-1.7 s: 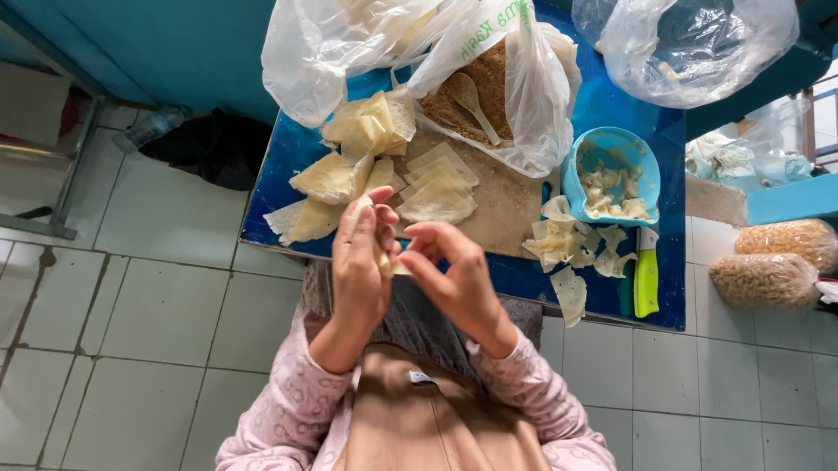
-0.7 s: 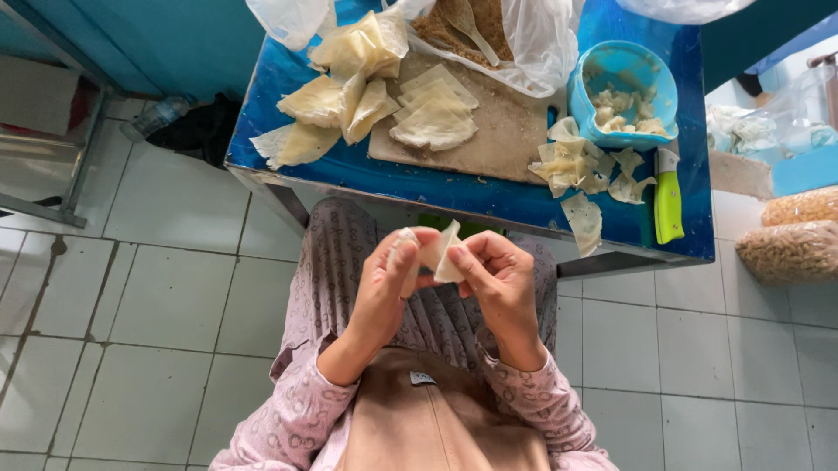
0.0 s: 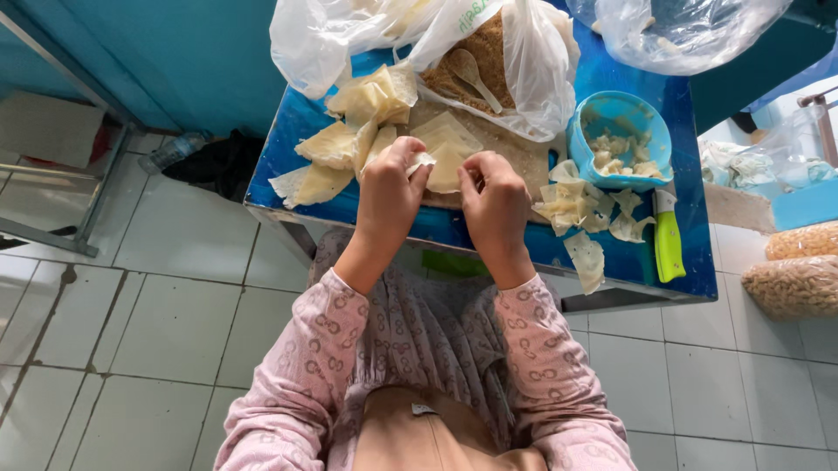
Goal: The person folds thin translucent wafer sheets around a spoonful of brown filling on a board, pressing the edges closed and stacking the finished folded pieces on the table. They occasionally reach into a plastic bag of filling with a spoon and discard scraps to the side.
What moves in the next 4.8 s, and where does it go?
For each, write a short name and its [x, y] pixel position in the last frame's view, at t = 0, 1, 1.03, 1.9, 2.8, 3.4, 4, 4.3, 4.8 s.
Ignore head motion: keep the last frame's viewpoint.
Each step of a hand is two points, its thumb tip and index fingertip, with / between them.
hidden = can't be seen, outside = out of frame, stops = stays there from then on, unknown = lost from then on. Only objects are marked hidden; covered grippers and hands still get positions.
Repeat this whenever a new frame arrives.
thin translucent wrapper sheet: [419, 162] [400, 252] [402, 252] [413, 187] [442, 211] [439, 191] stops
thin translucent wrapper sheet: hidden [420, 216] [418, 219] [441, 186] [445, 171] [445, 171] hidden hidden hidden
left hand: [430, 164]/[421, 146] [380, 208]/[426, 204] [379, 204]/[428, 205] [432, 182]/[418, 176] [420, 201]/[415, 177] [426, 186]/[421, 176] [402, 191]/[404, 178] [388, 183]/[387, 172] [415, 186]/[409, 177]
right hand: [461, 169]/[469, 167] [441, 209]/[451, 179] [440, 212]/[445, 188] [455, 182]/[460, 175] [463, 200]/[461, 192] [457, 188]/[458, 180] [564, 184]/[566, 175] [591, 197]/[599, 183] [564, 187]/[556, 171]

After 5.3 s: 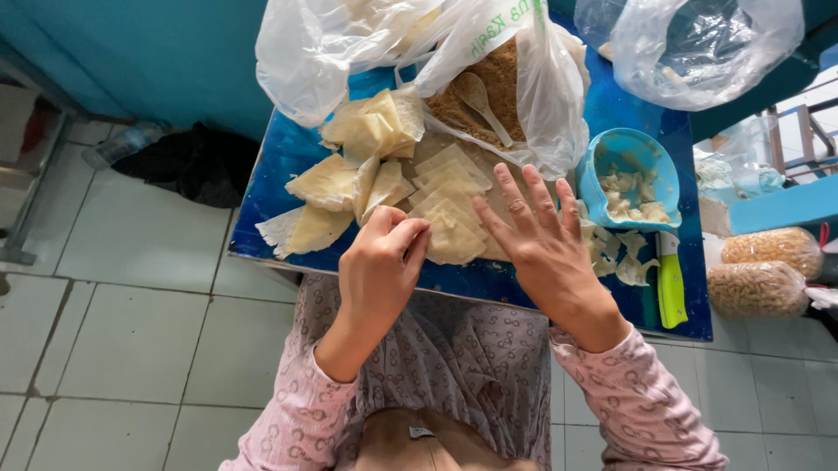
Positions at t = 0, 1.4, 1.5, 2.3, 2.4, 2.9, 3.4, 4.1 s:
left hand: [427, 233]/[424, 228] [418, 234]/[418, 215] [415, 231]/[415, 206] [420, 202]/[423, 189] [421, 203]/[422, 190] [418, 202]/[423, 189] [422, 203]/[425, 189] [427, 204]/[430, 192]
right hand: [521, 236]/[467, 200] [493, 223]/[448, 181] [486, 225]/[445, 181] [559, 207]/[540, 171] [592, 230]/[602, 198] [588, 237]/[599, 228] [590, 234]/[604, 223] [497, 200]/[440, 175]

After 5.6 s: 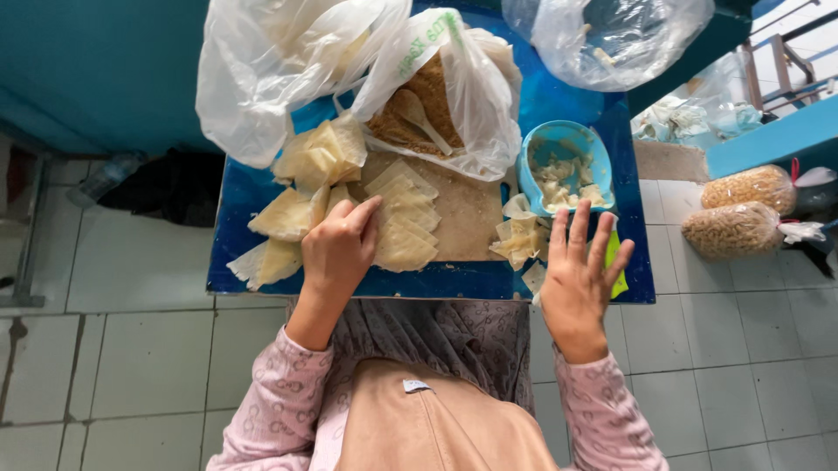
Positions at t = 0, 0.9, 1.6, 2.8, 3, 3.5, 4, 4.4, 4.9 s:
small beige plastic spoon: [420, 120] [420, 120] [416, 115] [437, 110] [468, 151] [488, 240] [471, 157] [422, 126] [422, 126]
thin translucent wrapper sheet: [403, 246] [463, 231] [465, 229] [465, 232] [465, 232] [465, 232] [471, 233] [466, 232] [462, 228]
left hand: [376, 215]/[379, 200] [380, 215]/[372, 217] [441, 221]/[442, 217] [446, 232]/[446, 215] [443, 237]/[443, 217] [442, 235]/[441, 216] [451, 236]/[455, 216] [454, 238]/[449, 237] [454, 238]/[449, 227]
right hand: [570, 257]/[564, 208] [493, 227]/[497, 196] [427, 131]/[445, 119] [468, 100]/[457, 100] [513, 156]/[502, 154] [522, 259]/[518, 249] [505, 207]/[497, 175] [478, 236]/[488, 233] [472, 227]/[473, 211]

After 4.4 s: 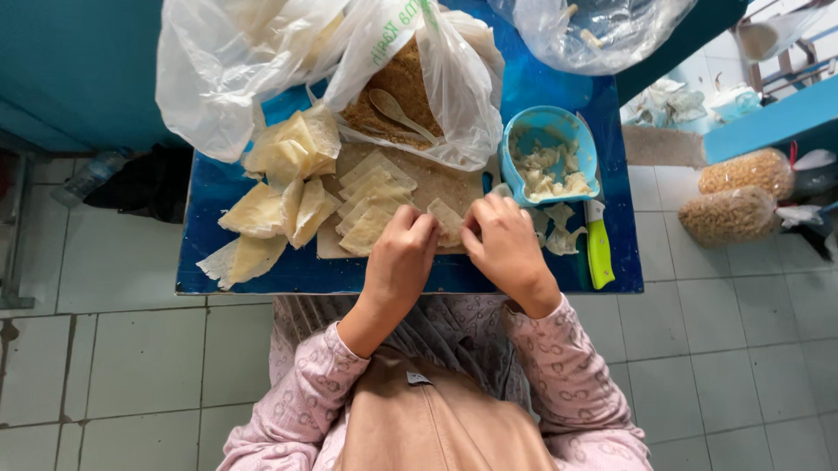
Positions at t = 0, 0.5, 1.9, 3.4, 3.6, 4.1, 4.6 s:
thin translucent wrapper sheet: [446, 224] [442, 220] [438, 218] [442, 221] [442, 220] [444, 212] [443, 199]
left hand: [437, 230]/[432, 229] [436, 230]/[431, 218] [436, 238]/[426, 232] [436, 234]/[440, 209] [434, 228]/[439, 213] [421, 227]/[432, 195] [361, 211]/[324, 168]
right hand: [462, 228]/[473, 224] [456, 218]/[457, 202] [449, 238]/[449, 227] [449, 227]/[449, 217] [450, 227]/[449, 217] [449, 223]/[446, 207] [453, 208]/[447, 183]

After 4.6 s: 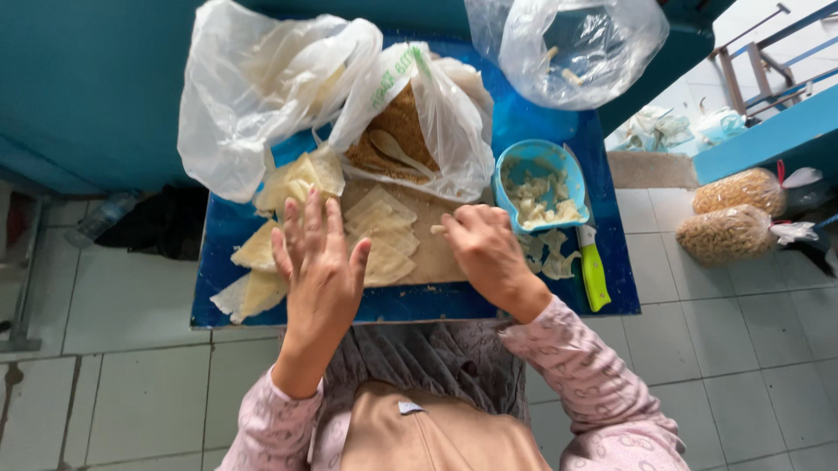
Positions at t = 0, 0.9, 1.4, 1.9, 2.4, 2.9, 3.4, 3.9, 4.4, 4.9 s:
small beige plastic spoon: [398, 153] [398, 153] [398, 153] [408, 142] [404, 125] [417, 136] [467, 258] [457, 258] [404, 156] [404, 156]
thin translucent wrapper sheet: [385, 263] [381, 261] [434, 258] [442, 256] stops
left hand: [365, 244]/[329, 205] [364, 236]/[358, 235] [386, 255]/[380, 245] [416, 261]/[414, 257] [423, 261]/[423, 253] [425, 258]/[424, 242] [418, 266]/[413, 240] [424, 263]/[419, 235] [434, 265]/[430, 251] [438, 267]/[432, 263]
right hand: [452, 237]/[445, 214] [419, 282]/[415, 273] [463, 214]/[460, 210] [432, 152]/[436, 150] [417, 105]/[405, 107] [451, 128]/[436, 128] [512, 263]/[497, 257] [483, 298]/[472, 281] [456, 245]/[468, 241] [456, 254]/[459, 239]

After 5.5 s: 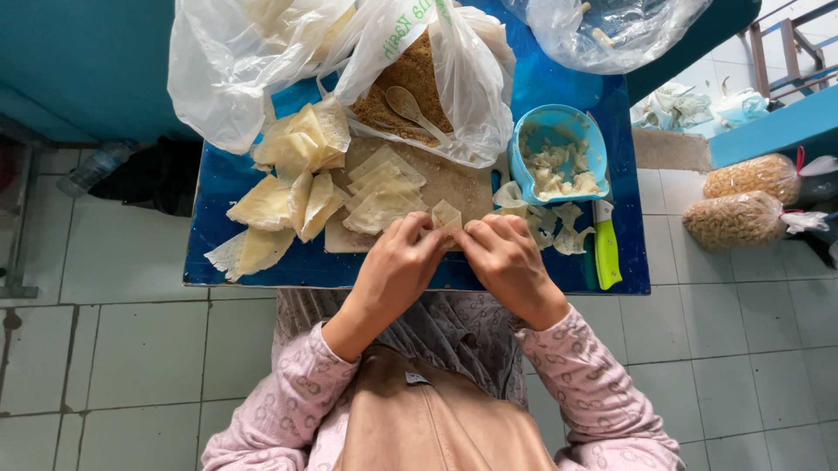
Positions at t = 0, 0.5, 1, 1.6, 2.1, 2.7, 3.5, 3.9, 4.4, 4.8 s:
small beige plastic spoon: [416, 114] [416, 114] [416, 114] [416, 114] [416, 114] [416, 114] [416, 114] [416, 114] [416, 114] [425, 90]
thin translucent wrapper sheet: [446, 222] [447, 217] [444, 215] [449, 209] [437, 208] [445, 199] hidden hidden hidden hidden
thin translucent wrapper sheet: [377, 212] [377, 212] [377, 212] [377, 212] [377, 212] [377, 212] [377, 212] [397, 214] [444, 222] [451, 223]
left hand: [440, 249]/[442, 235] [443, 223]/[434, 219] [437, 213]/[425, 210] [429, 230]/[433, 216] [397, 223]/[404, 179] [423, 220]/[437, 184] [369, 178]/[360, 178] [371, 188]/[359, 180] [411, 225]/[396, 214] [431, 229]/[420, 226]
right hand: [468, 248]/[458, 231] [457, 229]/[459, 227] [457, 220]/[458, 217] [455, 224]/[453, 208] [455, 231]/[446, 196] [454, 218]/[450, 197] [552, 82]/[556, 90] [442, 236]/[434, 224] [442, 140]/[453, 143] [445, 92]/[447, 94]

